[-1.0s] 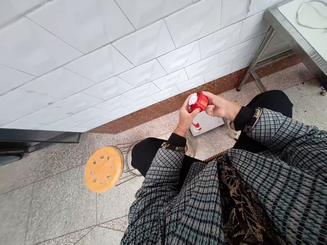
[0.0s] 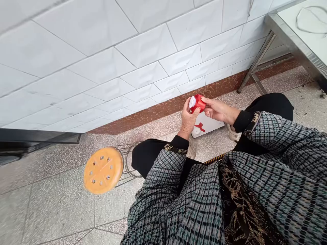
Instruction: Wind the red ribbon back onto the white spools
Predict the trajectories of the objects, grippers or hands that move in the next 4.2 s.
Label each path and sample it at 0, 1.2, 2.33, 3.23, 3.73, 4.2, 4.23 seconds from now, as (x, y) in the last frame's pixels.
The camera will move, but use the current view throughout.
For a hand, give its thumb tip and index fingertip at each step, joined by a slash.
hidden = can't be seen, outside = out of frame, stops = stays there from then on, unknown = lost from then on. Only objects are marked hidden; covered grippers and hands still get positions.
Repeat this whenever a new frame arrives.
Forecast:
full spool of red ribbon: (197, 103) (200, 100) (202, 98) (205, 115) (220, 126) (213, 130) (213, 130)
left hand: (199, 107)/(190, 96) (197, 107)/(192, 97) (201, 106)/(202, 111) (207, 115)/(204, 114) (215, 135)/(213, 137) (217, 139)/(206, 126) (217, 140)/(206, 126)
right hand: (199, 97)/(201, 100) (202, 94)/(202, 94) (205, 91)/(205, 92) (206, 110)/(208, 113) (222, 119)/(226, 121) unknown

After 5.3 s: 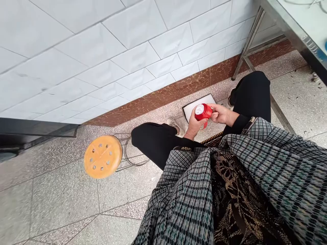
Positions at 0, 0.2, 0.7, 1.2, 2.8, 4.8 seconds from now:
left hand: (209, 118)/(201, 107) (209, 119)/(200, 106) (207, 116)/(196, 108) (207, 118)/(198, 108) (209, 114)/(204, 117) (195, 115)/(194, 116)

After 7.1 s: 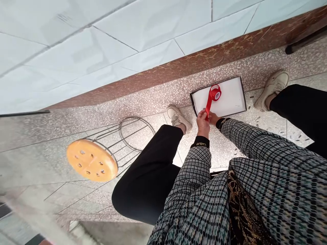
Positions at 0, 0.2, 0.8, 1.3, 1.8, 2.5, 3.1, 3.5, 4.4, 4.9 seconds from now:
white spool: hidden hidden (224, 113) (254, 119) (254, 116) (242, 117) (224, 124) (225, 130) (227, 133) (250, 133)
left hand: (207, 111)/(205, 111) (206, 111)/(204, 111) (212, 113)/(208, 113) (227, 121)/(221, 119) (227, 118)/(226, 114) (220, 107)/(219, 101) (212, 102)/(208, 98) (216, 104)/(211, 102) (217, 108)/(215, 105) (245, 118)/(244, 92)
right hand: (203, 117)/(201, 116) (203, 117)/(202, 115) (219, 114)/(221, 110) (246, 119)/(247, 110) (249, 114)/(246, 104) (237, 114)/(237, 104) (217, 118)/(217, 121) (219, 119)/(215, 110) (215, 114)/(215, 113) (236, 109)/(228, 108)

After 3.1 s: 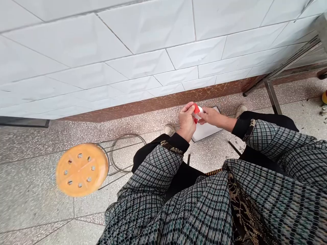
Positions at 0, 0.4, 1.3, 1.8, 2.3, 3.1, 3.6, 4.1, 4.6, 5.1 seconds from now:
white spool: (198, 112) (198, 113) (199, 114) (204, 107) (205, 104) (205, 98) (208, 96) (209, 95) (211, 95) (211, 94)
left hand: (194, 106)/(192, 104) (195, 106)/(193, 104) (196, 107)/(194, 105) (206, 109)/(203, 98) (203, 103)/(204, 105) (207, 105)/(208, 106) (208, 107)/(207, 110) (212, 108)/(210, 109) (207, 110)/(207, 104) (211, 106)/(207, 94)
right hand: (197, 114)/(197, 116) (196, 111)/(195, 109) (194, 109)/(195, 111) (200, 102)/(199, 104) (201, 100)/(199, 102) (199, 93)/(204, 97) (205, 87)/(204, 90) (204, 86)/(205, 91) (207, 85)/(208, 90) (209, 85)/(207, 89)

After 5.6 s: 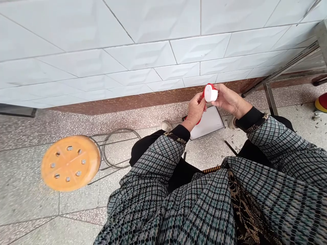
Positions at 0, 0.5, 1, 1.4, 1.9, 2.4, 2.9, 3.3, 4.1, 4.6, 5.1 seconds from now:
white spool: (211, 93) (211, 95) (212, 94) (212, 95) (213, 93) (211, 91) (211, 89) (209, 90) (210, 88) (209, 91) (206, 100)
left hand: (207, 95)/(208, 94) (207, 95)/(208, 96) (208, 98)/(209, 101) (209, 99)/(210, 104) (212, 99)/(211, 106) (213, 98)/(212, 101) (213, 97)/(212, 101) (199, 85)/(212, 99) (211, 98)/(209, 101) (207, 99)/(205, 104) (198, 88)/(199, 105)
right hand: (208, 83)/(207, 87) (208, 85)/(207, 88) (211, 85)/(208, 88) (211, 88)/(210, 91) (210, 88)/(211, 91) (209, 88)/(208, 87) (208, 94)/(208, 81) (209, 98)/(204, 82) (209, 97)/(207, 74) (210, 99)/(201, 80) (210, 102)/(195, 90)

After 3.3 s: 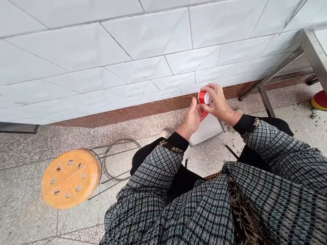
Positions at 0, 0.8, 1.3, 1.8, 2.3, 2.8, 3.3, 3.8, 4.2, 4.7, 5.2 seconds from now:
white spool: (204, 97) (205, 95) (204, 98) (202, 107) (202, 109) (199, 101) (201, 101) (207, 99) (208, 106) (209, 113) (207, 108)
left hand: (194, 94)/(207, 105) (207, 105)/(205, 108) (203, 106)/(202, 111) (194, 96)/(196, 112) (198, 98)/(195, 114) (192, 96)/(197, 109) (194, 97)/(198, 111) (206, 107)/(203, 111) (206, 112)/(203, 114) (210, 108)/(202, 117) (205, 103)/(204, 112)
right hand: (205, 104)/(199, 90) (205, 104)/(201, 83) (206, 105)/(195, 89) (206, 108)/(191, 98) (205, 111)/(189, 102) (202, 102)/(199, 103) (203, 105)/(203, 104) (207, 102)/(208, 103) (211, 109)/(208, 106) (212, 112)/(211, 110) (207, 109)/(205, 104)

